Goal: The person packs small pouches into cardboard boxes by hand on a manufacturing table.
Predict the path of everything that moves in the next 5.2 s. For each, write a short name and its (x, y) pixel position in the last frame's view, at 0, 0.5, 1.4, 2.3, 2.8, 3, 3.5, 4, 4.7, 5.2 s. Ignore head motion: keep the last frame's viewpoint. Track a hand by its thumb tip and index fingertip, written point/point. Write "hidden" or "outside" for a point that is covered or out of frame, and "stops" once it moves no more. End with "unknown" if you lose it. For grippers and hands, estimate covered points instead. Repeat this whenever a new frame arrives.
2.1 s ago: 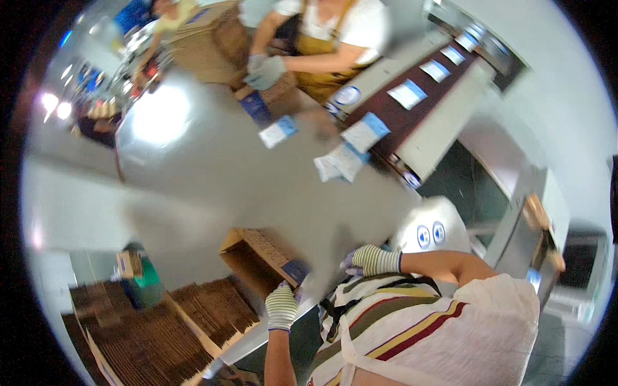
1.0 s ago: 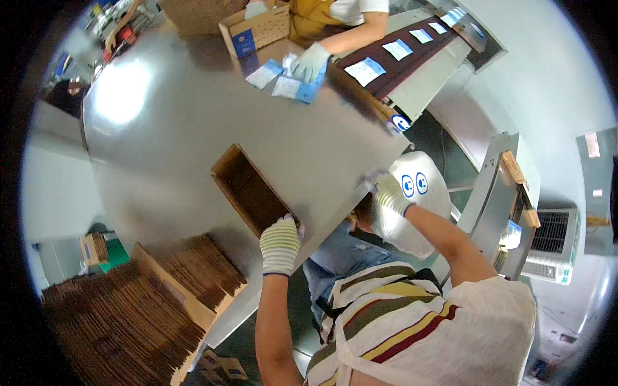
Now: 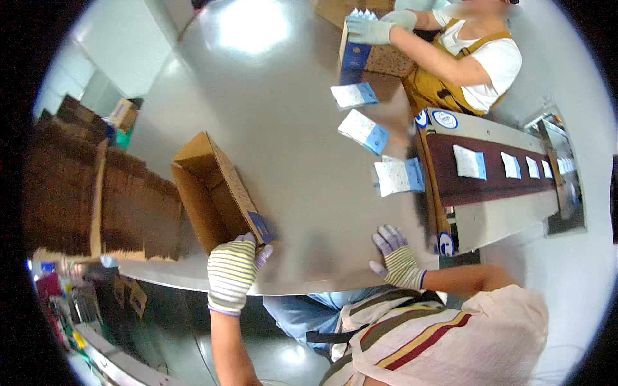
brown cardboard box with blue label: (218, 195) (266, 235) (254, 219) (242, 240) (237, 228) (232, 227) (210, 182) (271, 222) (256, 226) (249, 227)
bunch of white and blue pouches: (398, 177) (398, 177) (398, 177) (400, 168) (358, 208) (350, 217) (265, 198) (272, 237) (292, 271) hidden
left hand: (268, 249)/(250, 249) (332, 292)/(311, 291) (293, 296)/(290, 290) (295, 285)/(284, 278) (302, 276)/(293, 270) (302, 275)/(292, 270) (317, 266)/(304, 258) (260, 209)/(258, 195) (292, 254)/(278, 249) (289, 265)/(275, 256)
right hand: (374, 264)/(377, 236) (364, 290)/(359, 263) (409, 297)/(416, 285) (427, 158)/(421, 144) (375, 213)/(366, 182) (370, 234)/(354, 196) (278, 246)/(263, 184) (291, 255)/(270, 203) (350, 236)/(343, 176) (419, 163)/(408, 146)

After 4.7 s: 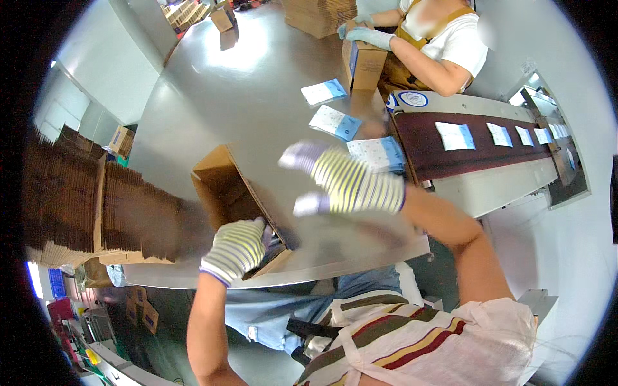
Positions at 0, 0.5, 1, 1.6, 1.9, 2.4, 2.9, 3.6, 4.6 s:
brown cardboard box with blue label: (239, 207) (234, 209) (237, 208) (229, 223) (248, 216) (250, 232) (246, 239) (244, 244) (270, 256)
bunch of white and blue pouches: (273, 246) hidden hidden (257, 258) (257, 258) (277, 260) (274, 262) (264, 270) (270, 276)
bunch of white and blue pouches: (377, 154) (381, 153) (353, 221) (213, 206) (235, 215) (253, 236) (258, 246) (259, 251) (276, 254)
bunch of white and blue pouches: hidden hidden hidden (381, 156) (381, 156) (381, 156) (380, 156) (316, 169) (204, 221)
left hand: (270, 229)/(261, 227) (269, 239)/(258, 233) (271, 238)/(261, 234) (245, 234)/(238, 227) (228, 180)/(226, 179) (249, 204)/(243, 210) (249, 228)/(240, 224) (250, 229)/(243, 226) (259, 240)/(254, 238)
right hand: (308, 205)/(297, 157) (386, 144)/(376, 131) (357, 230)/(351, 204) (232, 225)/(219, 185) (250, 233)/(232, 186) (347, 194)/(344, 172) (398, 137)/(382, 125) (316, 178)/(328, 162) (223, 227)/(200, 196)

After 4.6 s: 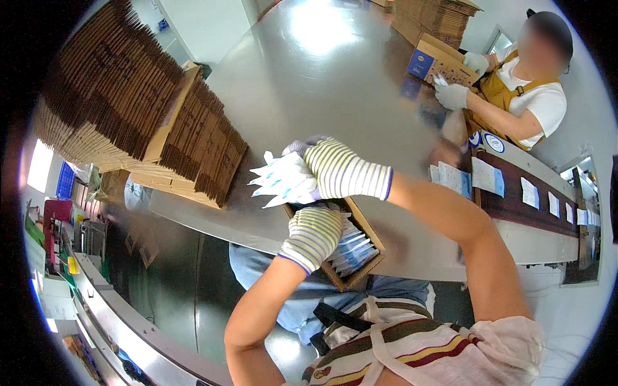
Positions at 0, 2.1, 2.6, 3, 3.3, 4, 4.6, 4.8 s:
brown cardboard box with blue label: hidden hidden hidden hidden (279, 166) (375, 225) (346, 214) (321, 215)
right hand: (308, 192)/(293, 152) (364, 223)/(366, 199) (408, 321)/(413, 313) (385, 317)/(384, 311) (390, 253)/(394, 240) (485, 155)/(478, 147) (430, 155)/(435, 138) (385, 207)/(380, 163)

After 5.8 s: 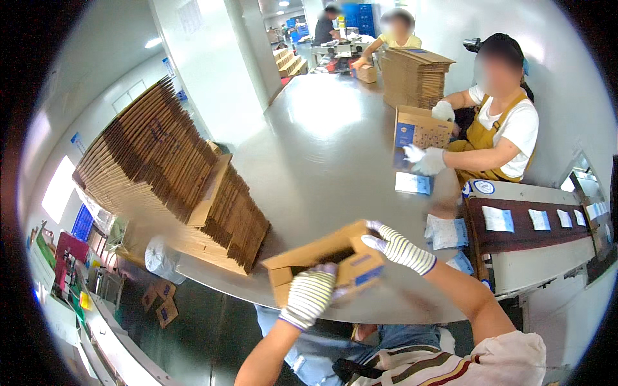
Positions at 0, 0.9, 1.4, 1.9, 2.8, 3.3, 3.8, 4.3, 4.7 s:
brown cardboard box with blue label: (325, 265) (333, 257) (306, 249) (302, 251) (306, 244) (318, 251) (318, 234) (319, 267) (309, 251)
bunch of white and blue pouches: (446, 233) (446, 233) (446, 233) (446, 231) (387, 257) (331, 207) (314, 252) (332, 285) hidden
white and blue pouch: (460, 264) (460, 264) (447, 278) hidden hidden hidden hidden hidden hidden
left hand: (343, 287)/(329, 270) (277, 299)/(273, 268) (321, 299)/(308, 292) (320, 295)/(309, 287) (334, 286)/(322, 278) (354, 281)/(348, 279) (354, 275)/(350, 265) (325, 271)/(327, 269) (334, 280)/(325, 277)
right hand: (365, 241)/(366, 223) (330, 292)/(321, 270) (451, 272)/(445, 265) (464, 235)/(457, 220) (402, 271)/(392, 242) (334, 223)/(324, 198) (342, 276)/(331, 245) (351, 311)/(333, 264) (343, 281)/(337, 244)

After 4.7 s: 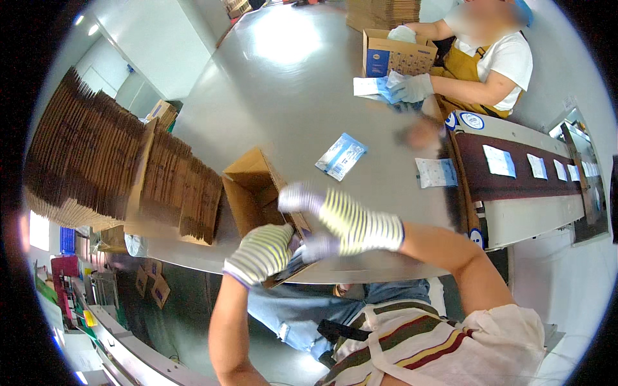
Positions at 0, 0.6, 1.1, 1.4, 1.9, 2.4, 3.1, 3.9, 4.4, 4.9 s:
brown cardboard box with blue label: (266, 207) (274, 212) (280, 211) (283, 212) (281, 209) (282, 207) (287, 211) (266, 214) (270, 212) (269, 209)
bunch of white and blue pouches: hidden hidden hidden hidden hidden hidden (308, 254) (281, 263) (288, 251) (288, 251)
white and blue pouch: (342, 156) (345, 196) (349, 234) (398, 202) (443, 177) hidden hidden hidden hidden hidden
bunch of white and blue pouches: (436, 173) (436, 173) (436, 173) (436, 173) (435, 175) (347, 194) (262, 193) (277, 241) (285, 239) (286, 239)
left hand: (298, 241)/(288, 238) (300, 247)/(292, 243) (298, 250)/(293, 242) (300, 249)/(292, 242) (301, 248)/(294, 241) (311, 240)/(305, 237) (306, 238)/(301, 227) (290, 214)/(284, 213) (285, 224)/(274, 206) (284, 223)/(274, 206)
right hand: (303, 254)/(288, 206) (351, 215)/(349, 180) (359, 243)/(362, 224) (413, 201)/(412, 193) (445, 176)/(441, 161) (355, 210)/(348, 184) (289, 210)/(289, 187) (296, 269)/(290, 263) (392, 191)/(394, 174) (441, 179)/(440, 171)

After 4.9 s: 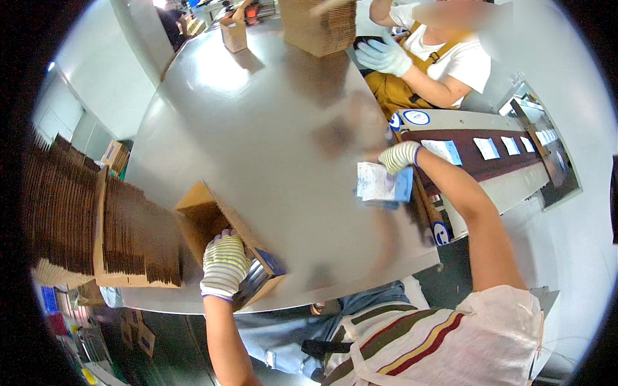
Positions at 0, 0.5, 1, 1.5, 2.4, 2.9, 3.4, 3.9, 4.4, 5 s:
brown cardboard box with blue label: (228, 241) (230, 239) (242, 250) (233, 227) (194, 16) stops
bunch of white and blue pouches: (255, 280) (264, 277) (272, 278) hidden hidden hidden hidden hidden hidden hidden
bunch of white and blue pouches: (251, 268) (261, 266) (266, 268) hidden hidden hidden hidden hidden hidden hidden
bunch of white and blue pouches: (384, 181) (288, 199) (195, 217) (227, 219) hidden hidden hidden hidden hidden hidden
left hand: (246, 253)/(233, 237) (258, 247)/(244, 234) (264, 247)/(249, 236) (266, 244)/(260, 238) unknown
right hand: (395, 180)/(392, 171) (297, 216)/(282, 178) (219, 228)/(201, 193) (281, 311)/(258, 296) (262, 236)/(248, 218) (301, 223)/(288, 202) (307, 245)/(294, 226) (308, 248)/(296, 229) (307, 250)/(295, 231) (305, 145)/(301, 130)

